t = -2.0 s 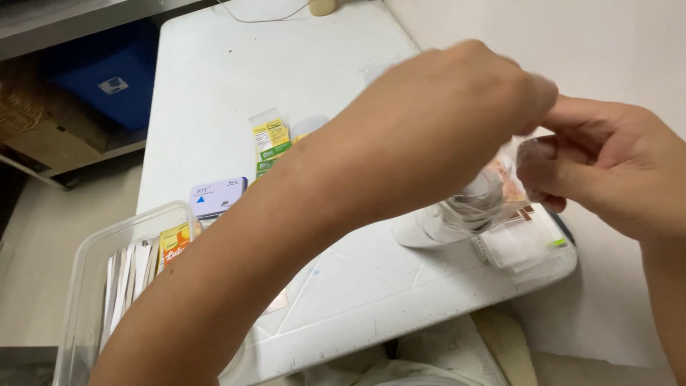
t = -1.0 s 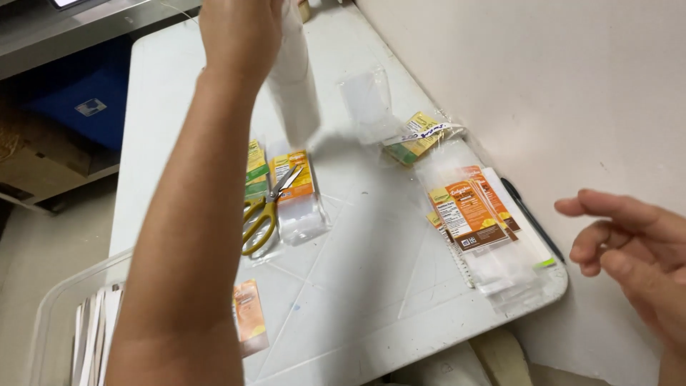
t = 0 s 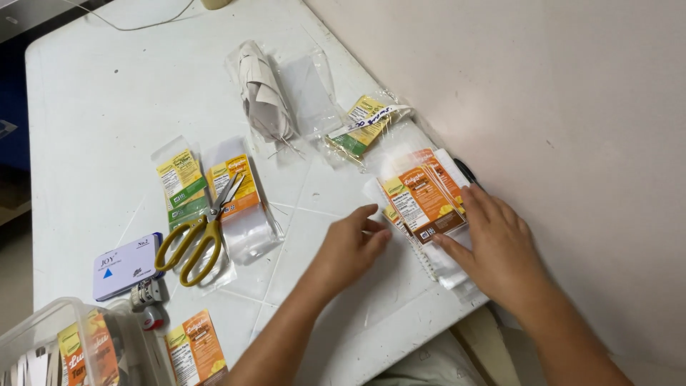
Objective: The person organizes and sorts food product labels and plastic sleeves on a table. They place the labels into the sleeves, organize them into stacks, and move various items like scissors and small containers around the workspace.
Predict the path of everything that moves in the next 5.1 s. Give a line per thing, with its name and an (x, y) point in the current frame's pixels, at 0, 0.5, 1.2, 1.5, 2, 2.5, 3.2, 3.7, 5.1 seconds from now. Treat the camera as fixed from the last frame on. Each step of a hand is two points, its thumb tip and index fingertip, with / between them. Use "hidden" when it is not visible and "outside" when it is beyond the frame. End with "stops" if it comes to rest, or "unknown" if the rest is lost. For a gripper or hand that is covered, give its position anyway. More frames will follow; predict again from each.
stack of orange-labelled plastic sleeves: (424, 204) (368, 289) outside outside outside outside outside outside outside
single plastic sleeve with taro chips label: hidden hidden hidden hidden (252, 354) (252, 354) (249, 339) (261, 344) hidden
left hand: (386, 230)/(374, 207) (409, 238)/(363, 203) (291, 352)/(317, 287) (297, 364)/(306, 321) outside outside outside outside (287, 361)/(288, 351)
right hand: (438, 240)/(465, 191) (412, 256)/(415, 220) (387, 287)/(430, 206) (388, 294)/(391, 229) (357, 311)/(343, 270) (357, 308)/(356, 295) (330, 315)/(280, 270) (325, 307)/(295, 291) (347, 311)/(332, 286)

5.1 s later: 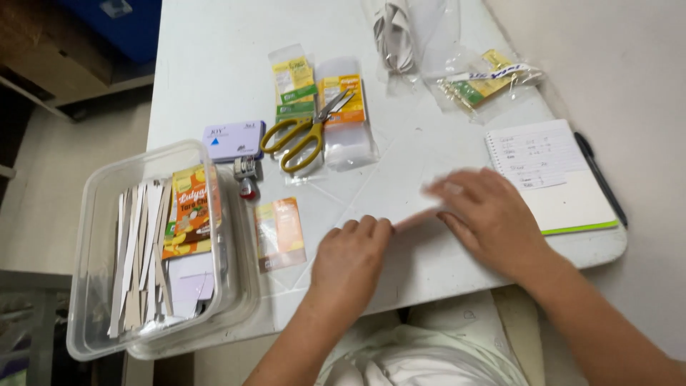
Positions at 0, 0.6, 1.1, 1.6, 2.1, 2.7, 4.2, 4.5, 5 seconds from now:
stack of orange-labelled plastic sleeves: (414, 221) (401, 202) (419, 204) (441, 206) (426, 219) (420, 218) (420, 218) (415, 225) (434, 215)
left hand: (373, 248)/(379, 239) (382, 205)/(371, 192) (359, 222)/(351, 206) (342, 234)/(328, 209) (367, 228)/(364, 229) (398, 243)/(384, 229) (374, 229)/(359, 214) (391, 229)/(375, 246) (362, 224)/(353, 207)
right hand: (444, 221)/(441, 193) (417, 205)/(392, 204) (419, 219)/(410, 201) (435, 221)/(424, 205) (419, 232)/(403, 219) (409, 238)/(402, 219) (422, 227)/(409, 214) (421, 235)/(405, 222) (437, 221)/(424, 209)

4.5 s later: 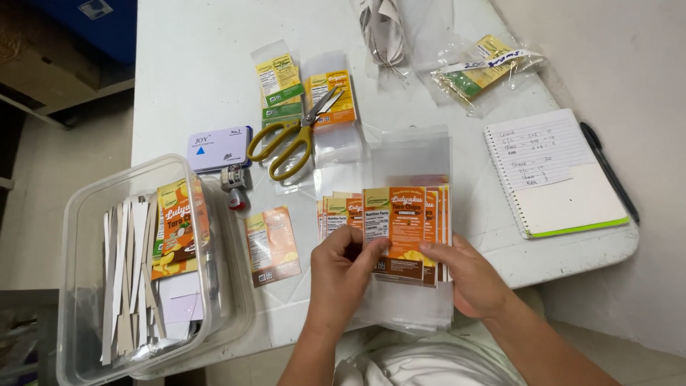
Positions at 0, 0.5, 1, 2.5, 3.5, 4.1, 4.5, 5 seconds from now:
stack of orange-labelled plastic sleeves: (411, 233) (430, 220) (423, 227) (445, 212) (424, 220) (439, 214) stops
left hand: (384, 240)/(369, 259) (354, 234)/(344, 218) (358, 232)/(354, 250) (350, 232)/(340, 217) (384, 241)/(370, 233) (350, 241)/(332, 212) (365, 237)/(359, 251) (404, 247)/(395, 235)
right hand: (417, 243)/(401, 228) (433, 227)/(420, 213) (424, 238)/(413, 223) (443, 223)/(424, 207) (421, 236)/(411, 217) (441, 225)/(428, 206) (440, 226)/(421, 214) (420, 239)/(409, 222)

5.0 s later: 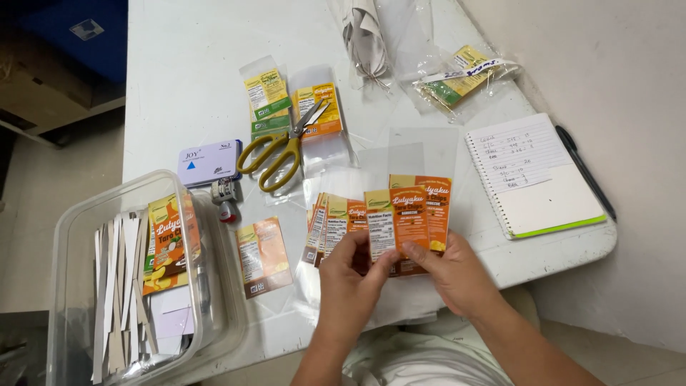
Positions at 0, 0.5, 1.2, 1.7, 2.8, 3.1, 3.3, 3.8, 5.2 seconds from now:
stack of orange-labelled plastic sleeves: (421, 218) (422, 218) (365, 227) (342, 237) (335, 240) (337, 240) (338, 239) (343, 238) (344, 233)
left hand: (391, 251)/(382, 239) (352, 244)/(342, 230) (352, 261)/(339, 225) (341, 252)/(312, 225) (351, 200)/(313, 211) (353, 202)/(311, 207) (353, 203)/(309, 210) (360, 203)/(321, 216) (354, 220)/(334, 222)
right hand: (407, 242)/(396, 226) (429, 229)/(410, 223) (376, 255)/(372, 227) (359, 284)/(363, 237) (354, 289)/(360, 238) (356, 290)/(361, 236) (357, 291)/(362, 238) (361, 291)/(365, 238) (360, 289)/(365, 231)

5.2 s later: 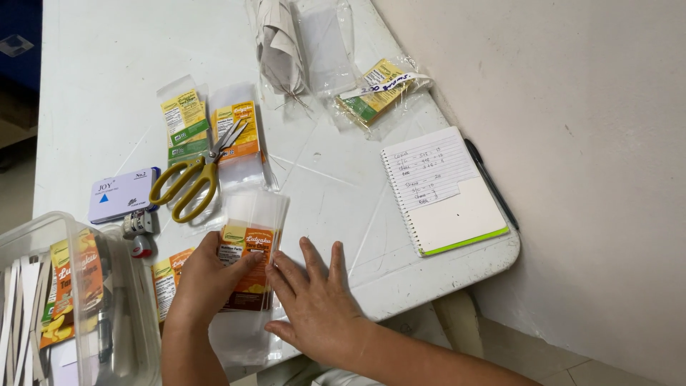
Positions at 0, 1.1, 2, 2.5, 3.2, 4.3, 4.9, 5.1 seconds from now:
stack of orange-labelled plastic sleeves: (247, 268) (235, 277) (200, 298) (186, 306) (190, 301) (196, 296) (198, 303) (195, 307)
loose orange product label: (170, 281) (170, 281) (170, 281) (168, 290) (175, 290) (75, 267) (37, 220) (37, 220)
clear plastic container of paper strips: (41, 306) (41, 306) (41, 306) (41, 306) (41, 306) (41, 306) (41, 306) (22, 337)
left hand: (257, 254)/(239, 257) (254, 285)/(239, 224) (215, 307)/(217, 275) (193, 322)/(161, 281) (202, 318)/(163, 279) (38, 343)/(69, 276) outside outside
right hand: (264, 326)/(270, 265) (300, 289)/(324, 226) (274, 272)/(276, 241) (235, 282)/(236, 242) (236, 279)/(239, 239) (241, 273)/(246, 229) (244, 281)/(243, 236) (243, 283)/(242, 237)

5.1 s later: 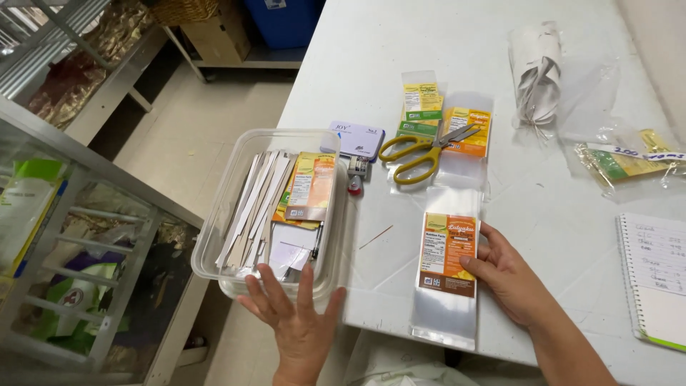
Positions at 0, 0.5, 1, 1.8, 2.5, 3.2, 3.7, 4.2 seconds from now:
stack of orange-labelled plastic sleeves: (448, 255) (448, 255) (451, 252) (453, 265) (420, 278) (371, 242) stops
clear plastic container of paper strips: (269, 206) (269, 177) (275, 147) (279, 139) stops
left hand: (343, 286)/(304, 267) (322, 252)/(291, 233) (345, 230)/(309, 196) (398, 281)/(393, 255) (405, 284)/(407, 258) (367, 252)/(353, 230) (411, 121)/(402, 129) (409, 128)/(405, 130)
right hand: (464, 258)/(464, 221) (466, 257)/(466, 220) (467, 253)/(470, 218) (522, 257)/(525, 214) (460, 234)/(446, 213) unknown

